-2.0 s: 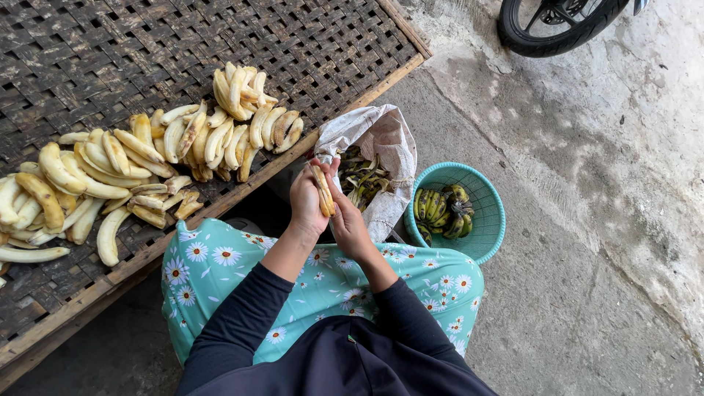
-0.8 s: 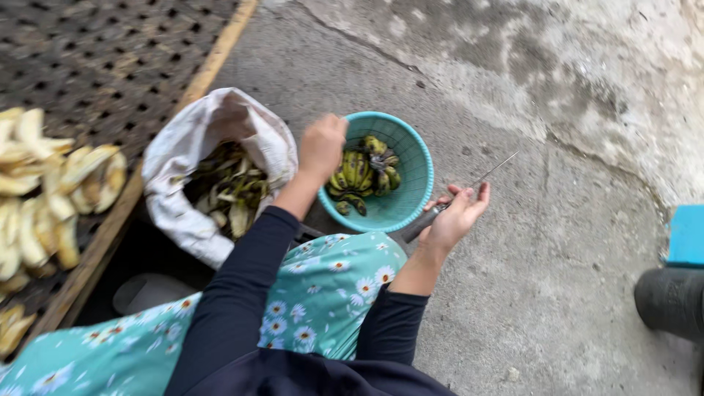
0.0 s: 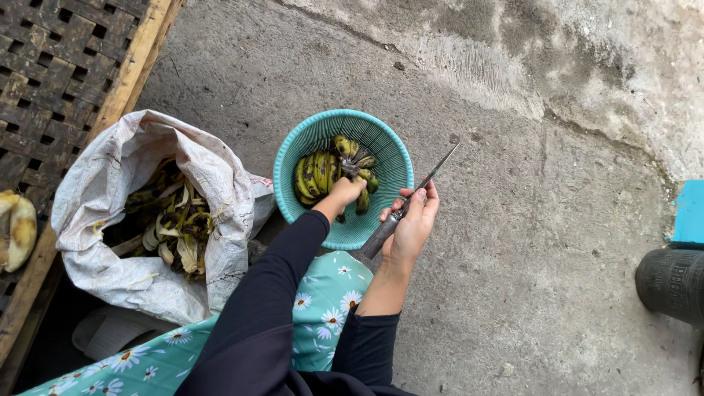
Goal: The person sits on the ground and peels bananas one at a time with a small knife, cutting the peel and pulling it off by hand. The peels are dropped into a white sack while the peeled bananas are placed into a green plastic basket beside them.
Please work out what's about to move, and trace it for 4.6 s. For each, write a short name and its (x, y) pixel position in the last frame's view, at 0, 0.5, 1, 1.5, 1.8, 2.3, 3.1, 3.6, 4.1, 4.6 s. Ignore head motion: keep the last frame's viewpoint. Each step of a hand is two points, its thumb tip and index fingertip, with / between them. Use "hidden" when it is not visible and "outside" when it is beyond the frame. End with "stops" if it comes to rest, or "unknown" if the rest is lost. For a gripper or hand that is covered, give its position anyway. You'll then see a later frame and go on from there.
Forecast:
small metal knife: (409, 201) (360, 211) (197, 227) (168, 241) (182, 218) (202, 186) (244, 189) (165, 217) (199, 201) (235, 176)
small banana: (361, 198) (313, 148) (212, 168) (198, 209) (189, 216) (170, 206) (98, 208) (117, 210) (160, 208) (183, 230)
left hand: (369, 177)/(357, 183) (320, 128)/(322, 138) (178, 152)/(227, 157) (181, 184)/(193, 171) (154, 198)/(197, 200) (180, 202)/(176, 183) (79, 201)/(90, 192) (148, 200)/(153, 177) (172, 209)/(156, 182) (203, 248)/(202, 222)
right hand: (423, 192)/(425, 180) (372, 170)/(385, 145) (208, 239)/(188, 196) (165, 254)/(157, 225) (218, 147)/(217, 148) (178, 203)/(182, 180) (216, 180)/(221, 156) (168, 237)/(164, 224) (204, 208)/(190, 198) (231, 166)/(228, 162)

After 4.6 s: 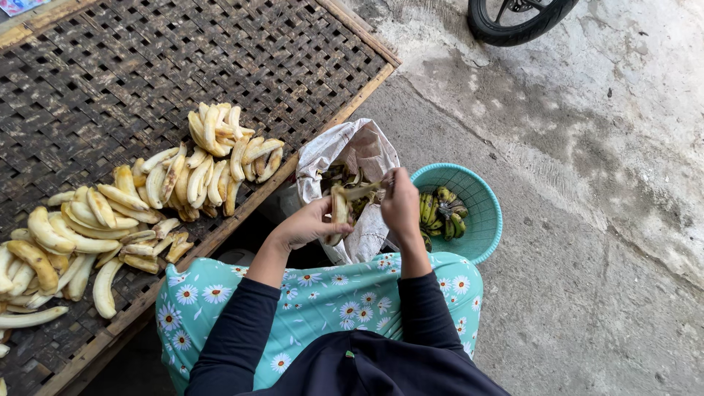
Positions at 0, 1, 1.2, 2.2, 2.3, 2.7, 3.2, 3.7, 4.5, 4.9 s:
small metal knife: (388, 187) hidden hidden (334, 222) (323, 220) (317, 223) (313, 223) (318, 228) hidden hidden
small banana: (339, 212) (293, 175) (278, 171) (290, 192) (286, 193) (291, 192) (293, 191) (299, 197) (316, 209) (319, 205)
left hand: (349, 228)/(350, 212) (277, 170)/(269, 148) (268, 172)/(245, 148) (262, 175)/(273, 168) (259, 172)/(274, 167) (272, 169)/(285, 162) (277, 166)/(292, 161) (283, 172)/(295, 166) (299, 187)/(309, 180) (308, 177)/(321, 173)
right hand: (389, 180)/(388, 177) (392, 183)/(396, 186) (384, 181)/(388, 181) (337, 216)/(326, 193) (328, 222)/(317, 197) (323, 229)/(311, 203) (321, 232)/(308, 206) (320, 229)/(313, 201) (314, 222)/(315, 190) (337, 216)/(331, 185)

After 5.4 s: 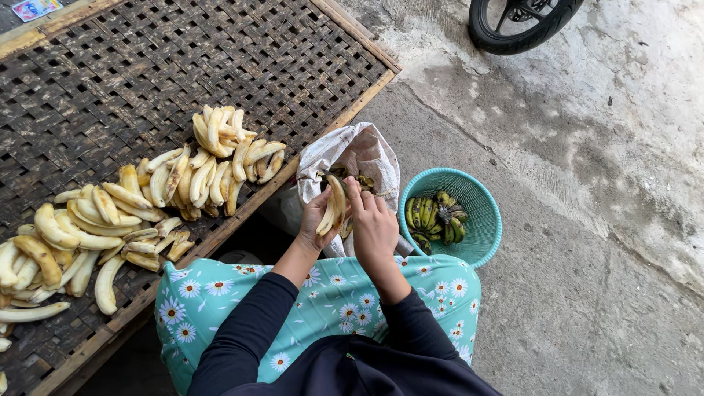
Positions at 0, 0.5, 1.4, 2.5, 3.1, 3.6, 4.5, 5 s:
small metal knife: (368, 215) (395, 188) (467, 215) (485, 289) (432, 192) (359, 192) (370, 215) (373, 208)
small banana: (332, 206) (329, 203) (252, 140) hidden (249, 152) stops
small banana: hidden hidden hidden (453, 253) (415, 187) (348, 193) (294, 159) (334, 188)
left hand: (327, 189)/(346, 184) (326, 186)/(343, 176) (258, 142)/(252, 132) (455, 248)/(459, 243) (418, 194)/(417, 175) (351, 194)/(352, 176) (299, 166)/(286, 145) (334, 190)/(335, 184)
right hand: (358, 210)/(352, 177) (392, 189)/(402, 167) (484, 206)/(470, 196) (505, 278)/(500, 274) (431, 202)/(452, 179) (357, 206)/(368, 180) (378, 195)/(362, 206) (357, 203)/(358, 200)

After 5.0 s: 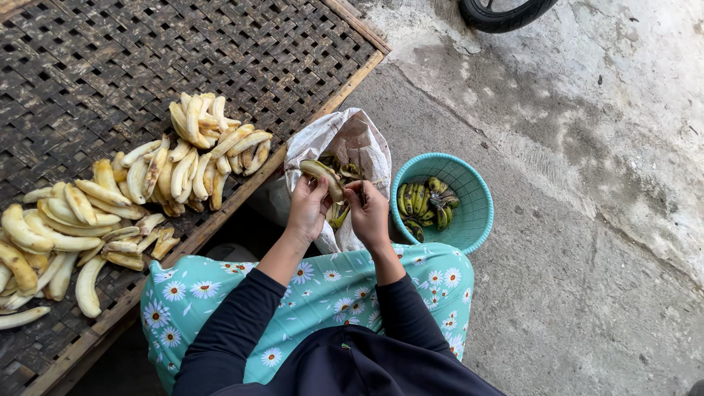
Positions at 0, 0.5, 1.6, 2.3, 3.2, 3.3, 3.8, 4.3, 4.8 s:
small metal knife: (363, 196) (378, 185) (384, 182) (298, 210) (312, 214) (320, 211) (359, 196) (393, 183) (500, 259)
small banana: (322, 176) (338, 185) (333, 190) (277, 182) (293, 191) (296, 193) (310, 199) (251, 141) (248, 143)
left hand: (323, 178)/(324, 172) (329, 185)/(346, 181) (336, 196)/(340, 185) (248, 163)/(266, 150) (267, 168)/(284, 166) (272, 169)/(289, 168) (291, 173)/(309, 169) (275, 153)/(268, 149) (435, 190)/(436, 174)
right hand: (347, 191)/(348, 188) (371, 171)/(374, 170) (371, 173)/(364, 177) (308, 222)/(301, 194) (314, 216)/(307, 191) (315, 214)/(308, 190) (321, 205)/(313, 183) (386, 181)/(401, 156) (527, 261)/(518, 250)

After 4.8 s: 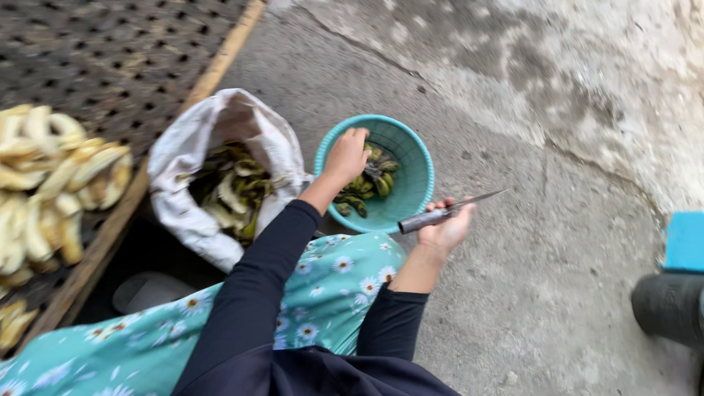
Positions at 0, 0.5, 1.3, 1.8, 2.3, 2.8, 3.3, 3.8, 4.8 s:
small metal knife: (449, 211) (425, 216) (389, 164) (242, 165) (243, 169) (250, 157) (274, 165) (274, 161) (272, 158)
small banana: hidden (358, 162) (336, 113) (216, 167) (200, 156) (211, 158) (159, 162) (238, 176) (231, 173)
left hand: (369, 151)/(367, 133) (375, 156)/(351, 150) (343, 123)/(343, 116) (217, 181)/(216, 156) (221, 173)/(223, 156) (230, 181)/(231, 163) (132, 159)/(148, 137) (249, 183)/(236, 165) (225, 164)/(234, 159)
right hand: (475, 208)/(465, 198) (448, 209)/(442, 202) (406, 150)/(395, 134) (249, 174)/(233, 139) (250, 182)/(241, 156) (259, 165)/(254, 170) (274, 150)/(275, 151) (251, 167)/(252, 169) (245, 163)/(244, 153)

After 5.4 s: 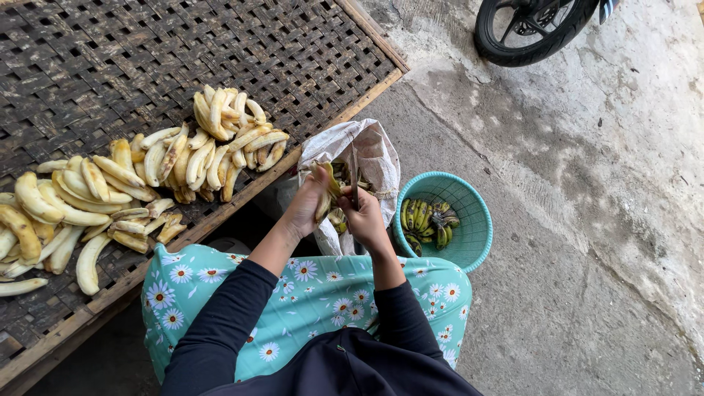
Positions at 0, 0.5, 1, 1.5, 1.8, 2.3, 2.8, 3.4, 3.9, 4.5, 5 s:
small metal knife: (354, 192) (366, 190) (372, 192) (356, 191) (351, 194) (318, 203) (303, 213) (310, 214) hidden hidden (399, 194)
small banana: (327, 189) (331, 186) (337, 187) (333, 178) (332, 185) (295, 171) (289, 177) (292, 182) (306, 191) (317, 198) (263, 136)
left hand: (322, 171)/(333, 177) (339, 190)/(332, 177) (327, 181)/(331, 177) (331, 178)/(330, 163) (319, 173)/(319, 159) (271, 151)/(282, 143) (263, 149)/(284, 140) (264, 149)/(281, 147) (280, 160)/(301, 159) (298, 172)/(317, 163) (273, 143)/(264, 130)
right hand: (341, 198)/(339, 196) (346, 195)/(352, 178) (361, 184)/(358, 184) (344, 196)/(348, 175) (337, 197)/(344, 182) (322, 217)/(317, 188) (312, 225)/(304, 197) (313, 222)/(307, 194) (318, 214)/(313, 186) (322, 208)/(321, 176) (392, 190)/(415, 163)

